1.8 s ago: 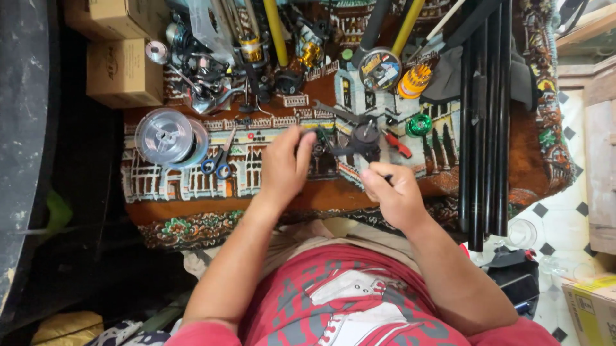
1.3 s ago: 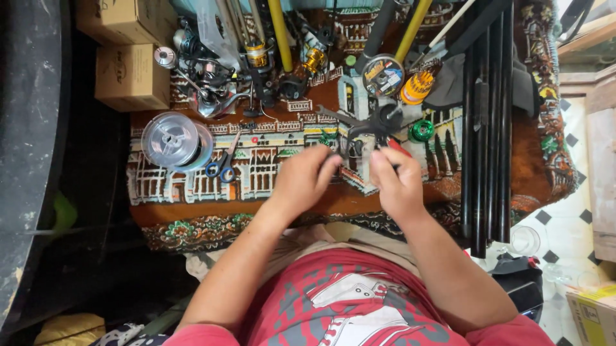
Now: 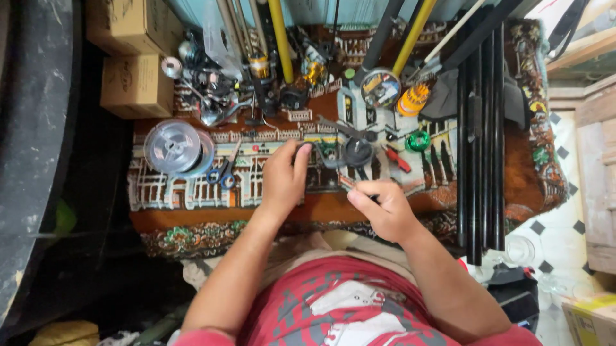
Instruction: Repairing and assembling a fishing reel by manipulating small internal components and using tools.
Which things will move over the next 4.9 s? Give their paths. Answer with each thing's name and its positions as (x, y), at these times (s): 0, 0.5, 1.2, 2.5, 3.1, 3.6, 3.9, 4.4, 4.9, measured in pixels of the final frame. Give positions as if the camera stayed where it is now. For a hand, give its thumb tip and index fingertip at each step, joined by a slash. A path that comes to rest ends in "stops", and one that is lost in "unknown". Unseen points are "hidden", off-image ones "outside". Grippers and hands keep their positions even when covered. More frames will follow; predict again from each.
black fishing reel body: (356, 154) (373, 137) (396, 125) (384, 130) (377, 137) (362, 148) (376, 136) (380, 135) (371, 142)
black reel crank handle: (319, 154) (340, 162) (343, 152) (356, 165) (345, 165) (327, 156) (345, 161) (343, 162) (335, 160)
left hand: (308, 149)/(309, 155) (340, 177)/(330, 177) (352, 202)/(330, 200) (350, 194)/(354, 171) (336, 176)/(341, 176) (313, 147)/(320, 147) (341, 169)/(343, 170) (334, 170)/(337, 170) (326, 161)/(329, 160)
right hand: (348, 191)/(367, 216) (362, 162)/(371, 190) (394, 151)/(401, 184) (383, 156)/(391, 190) (373, 165)/(386, 198) (356, 179)/(374, 212) (373, 164)/(376, 192) (368, 166)/(381, 199) (361, 170)/(377, 203)

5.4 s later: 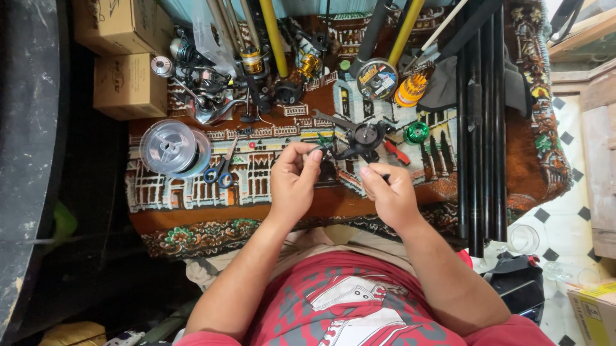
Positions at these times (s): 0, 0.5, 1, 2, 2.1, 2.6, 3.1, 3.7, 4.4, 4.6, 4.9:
black fishing reel body: (365, 140) (359, 142) (348, 152) (332, 156) (321, 157) (298, 149) (297, 151) (301, 150) (317, 157) stops
black reel crank handle: (328, 152) (324, 155) (316, 165) (282, 136) stops
small metal nut: hidden hidden hidden hidden hidden (360, 146) (360, 146) (360, 146) (357, 146) (357, 145) (339, 146)
left hand: (317, 153)/(320, 150) (311, 155)/(315, 152) (329, 171)/(323, 169) (332, 167)/(325, 126) (328, 162)/(329, 138) (290, 147)/(301, 143) (287, 140)/(303, 143) (292, 139)/(313, 141) (309, 157)/(320, 149) (313, 156)/(324, 149) (315, 158)/(325, 147)
right hand: (364, 164)/(381, 195) (353, 174)/(377, 203) (347, 185)/(375, 211) (353, 186)/(362, 206) (363, 180)/(350, 202) (399, 132)/(389, 130) (397, 136)/(390, 140) (352, 149)/(360, 141) (357, 151)/(361, 144) (357, 150)/(362, 145) (339, 149)/(342, 144)

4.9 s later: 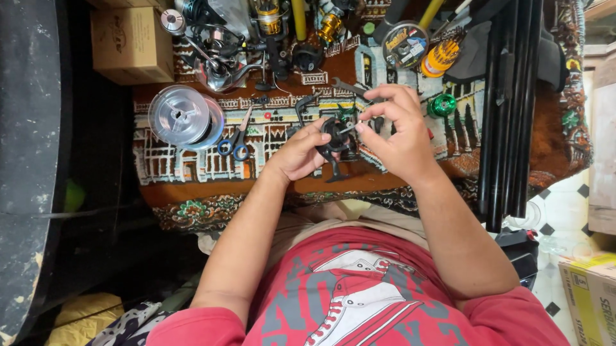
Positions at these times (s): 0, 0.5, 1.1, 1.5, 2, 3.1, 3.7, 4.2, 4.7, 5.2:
black fishing reel body: (333, 136) (335, 138) (334, 139) (334, 140) (334, 140) (335, 143) (335, 142) (336, 143) (336, 147) (331, 152)
small metal nut: (358, 122) (343, 133) (341, 134) (341, 136) (342, 138) (343, 139) (342, 139) (343, 142) (344, 145) (341, 147)
left hand: (328, 135)/(339, 124) (331, 137)/(338, 125) (331, 140)/(336, 129) (332, 139)/(337, 128) (332, 140)/(336, 129) (334, 142)/(339, 131) (333, 142)/(339, 130) (332, 142)/(340, 132) (332, 142)/(343, 134) (329, 136)/(346, 136)
right hand: (357, 125)/(361, 120) (344, 135)/(346, 129) (343, 137)/(345, 135) (344, 143)/(346, 136) (344, 143)/(347, 137) (347, 147)/(346, 137) (346, 145)/(348, 138) (347, 149)/(347, 140) (349, 153)/(348, 145) (344, 152)/(345, 143)

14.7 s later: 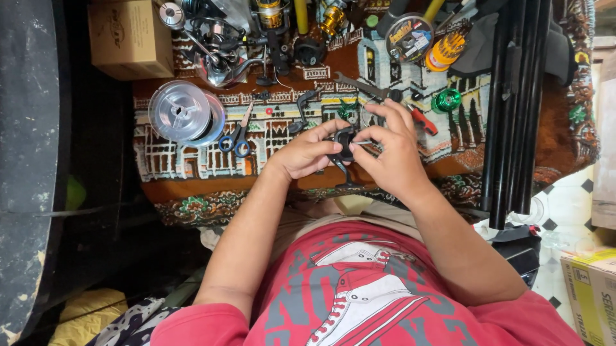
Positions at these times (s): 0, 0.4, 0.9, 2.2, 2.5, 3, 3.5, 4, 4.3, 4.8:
black fishing reel body: (344, 144) (345, 144) (344, 144) (338, 150) (332, 149) (340, 144) (335, 148) (328, 150) (339, 145) (339, 146)
left hand: (338, 149)/(348, 132) (338, 148)/(346, 130) (340, 149)/(349, 131) (336, 137)/(347, 133) (330, 133)/(342, 134) (334, 142)/(343, 125) (332, 133)/(345, 129) (331, 130)/(346, 131) (333, 140)/(347, 127) (335, 139)/(345, 126)
right hand: (357, 145)/(357, 144) (356, 148)/(358, 142) (355, 147)/(357, 144) (352, 148)/(353, 145) (343, 146)/(346, 143) (352, 146)/(353, 142) (349, 146)/(348, 142) (344, 145)/(343, 144) (352, 146)/(352, 139) (351, 148)/(351, 141)

